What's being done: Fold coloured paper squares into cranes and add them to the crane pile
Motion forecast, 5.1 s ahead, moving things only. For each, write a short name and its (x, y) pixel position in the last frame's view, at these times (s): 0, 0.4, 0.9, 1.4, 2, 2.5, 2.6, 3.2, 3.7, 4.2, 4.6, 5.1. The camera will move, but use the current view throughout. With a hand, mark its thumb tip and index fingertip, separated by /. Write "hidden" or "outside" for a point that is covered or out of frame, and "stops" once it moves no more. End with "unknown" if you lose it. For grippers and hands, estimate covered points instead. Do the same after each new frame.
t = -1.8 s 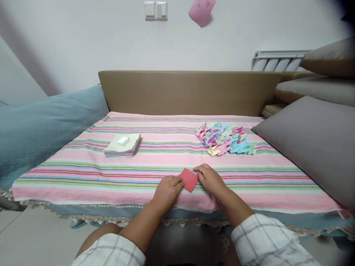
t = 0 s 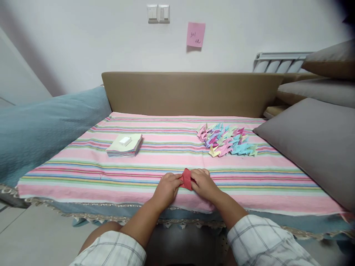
left hand: (180, 184)/(186, 184) (182, 186)/(183, 178) (182, 182)/(184, 182) (185, 186)/(183, 182) (183, 184)/(180, 173) (175, 182)/(179, 167) (175, 183)/(178, 167) (177, 175)/(180, 170) (177, 174)/(179, 170) (177, 176)/(176, 164) stops
right hand: (191, 180)/(186, 178) (189, 180)/(185, 179) (190, 178)/(188, 175) (189, 180)/(184, 173) (189, 174)/(186, 169) (187, 174)/(187, 175) (187, 173)/(187, 173) (183, 169)/(186, 172) (188, 171)/(185, 172) (185, 175)/(184, 174) (185, 183)/(185, 184) (185, 187)/(186, 191)

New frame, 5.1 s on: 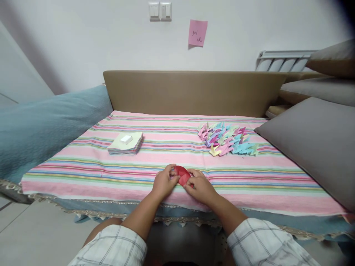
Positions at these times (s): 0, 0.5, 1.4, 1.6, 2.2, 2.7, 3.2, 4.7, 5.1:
left hand: (178, 176)/(177, 165) (178, 177)/(177, 168) (179, 179)/(177, 170) (179, 179)/(176, 174) (178, 180)/(175, 177) (176, 178)/(175, 177) (178, 175)/(175, 176) (186, 197)/(182, 195) (186, 190)/(182, 193)
right hand: (185, 185)/(186, 189) (187, 180)/(187, 184) (181, 173)/(180, 172) (181, 173)/(181, 174) (187, 164)/(182, 167) (187, 178)/(186, 179) (186, 174)/(188, 180) (186, 178)/(187, 181) (185, 177)/(187, 181)

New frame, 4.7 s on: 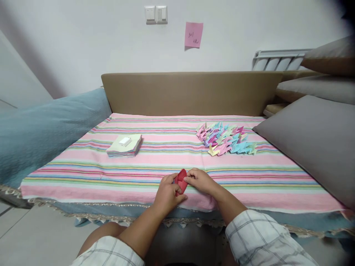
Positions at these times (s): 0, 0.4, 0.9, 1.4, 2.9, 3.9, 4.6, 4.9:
left hand: (186, 198)/(182, 196) (186, 191)/(181, 193) (184, 188)/(182, 184) (183, 186)/(182, 183) (183, 186)/(185, 171) (183, 186)/(185, 174) stops
right hand: (185, 179)/(186, 181) (184, 178)/(187, 181) (186, 177)/(183, 177) (186, 176)/(185, 180) (186, 171)/(188, 175) (186, 171)/(184, 166) (187, 167)/(185, 165) (189, 165)/(188, 162)

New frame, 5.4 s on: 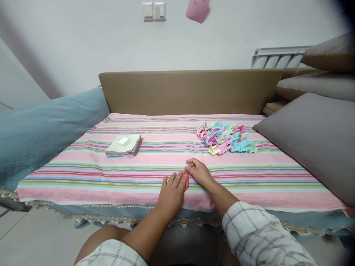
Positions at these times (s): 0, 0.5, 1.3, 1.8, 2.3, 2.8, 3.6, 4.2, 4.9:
red origami paper: (186, 182) (185, 181) (185, 179) (184, 185) (181, 188) (180, 187) (180, 183) stops
left hand: (182, 187)/(187, 175) (181, 188)/(189, 176) (182, 190)/(190, 182) (181, 187)/(183, 180) (175, 188)/(180, 182) (175, 193)/(183, 190) (174, 189)/(178, 188) (173, 190)/(176, 187) (173, 192)/(176, 189)
right hand: (186, 167)/(186, 163) (186, 168)/(185, 164) (191, 163)/(190, 160) (186, 178)/(182, 175) (184, 182)/(179, 180) (184, 182)/(178, 179) (182, 190)/(177, 178) (182, 182)/(179, 176) (182, 182)/(179, 176)

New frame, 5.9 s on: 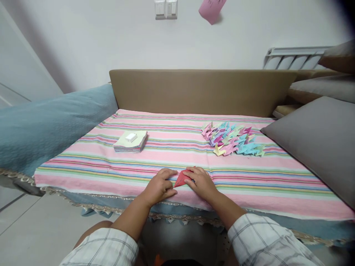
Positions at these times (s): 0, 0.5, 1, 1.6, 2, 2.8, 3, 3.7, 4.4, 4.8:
red origami paper: (181, 179) (181, 179) (182, 179) (182, 178) (181, 179) (186, 174) stops
left hand: (176, 192)/(171, 191) (180, 187)/(177, 188) (179, 184)/(176, 188) (176, 186)/(179, 182) (175, 189)/(179, 184) (182, 197)/(189, 182) (186, 195)/(189, 182) (189, 197)/(192, 180) stops
right hand: (186, 180)/(183, 173) (186, 180)/(183, 173) (186, 179)/(182, 173) (185, 179)/(182, 172) (185, 179)/(182, 173) (193, 164)/(192, 166) (192, 165)/(193, 168) (191, 168)/(194, 166) (192, 171)/(193, 164) (202, 161)/(197, 159)

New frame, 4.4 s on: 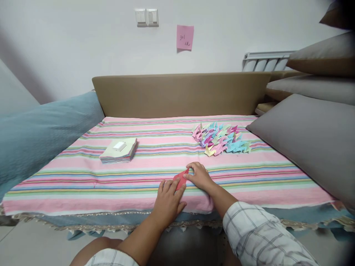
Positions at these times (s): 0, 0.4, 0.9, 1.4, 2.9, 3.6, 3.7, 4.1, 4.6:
left hand: (184, 203)/(186, 186) (184, 203)/(186, 186) (185, 204)/(185, 187) (184, 203)/(186, 185) (173, 194)/(176, 189) (173, 192)/(178, 186) (172, 194)/(179, 186) stops
right hand: (185, 175)/(186, 168) (195, 165)/(190, 162) (182, 189)/(174, 176) (188, 175)/(186, 160) (185, 180)/(181, 179) (183, 185)/(179, 186) (184, 187)/(178, 187) (192, 185)/(185, 185) (194, 179)/(188, 178)

